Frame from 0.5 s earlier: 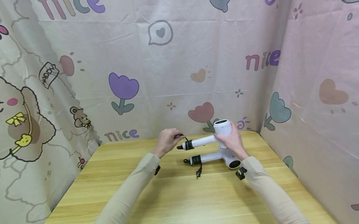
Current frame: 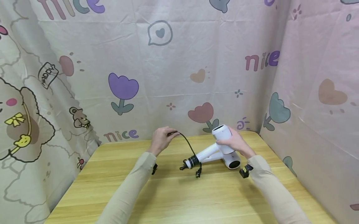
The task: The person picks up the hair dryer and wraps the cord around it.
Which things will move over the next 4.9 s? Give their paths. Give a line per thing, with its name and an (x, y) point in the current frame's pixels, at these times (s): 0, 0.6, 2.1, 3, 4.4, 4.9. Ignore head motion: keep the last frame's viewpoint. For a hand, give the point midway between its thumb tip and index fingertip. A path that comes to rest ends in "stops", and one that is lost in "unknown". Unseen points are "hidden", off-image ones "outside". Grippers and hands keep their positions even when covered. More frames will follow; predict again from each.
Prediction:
white hair dryer with black cord: (215, 147) (217, 147) (221, 135) (215, 139) (210, 141) (211, 141)
left hand: (175, 134) (171, 137) (185, 150) (186, 138) (187, 137) (189, 150)
right hand: (215, 136) (218, 137) (228, 130) (218, 130) (212, 131) (214, 130)

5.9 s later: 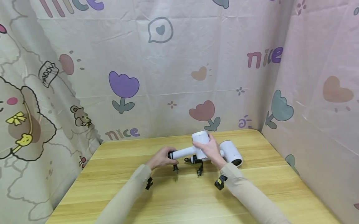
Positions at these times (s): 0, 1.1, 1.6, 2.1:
white hair dryer with black cord: (194, 149) (161, 152) (159, 154) (159, 155)
left hand: (175, 161) (144, 166) (142, 168) (141, 165)
right hand: (197, 138) (165, 148) (161, 151) (160, 150)

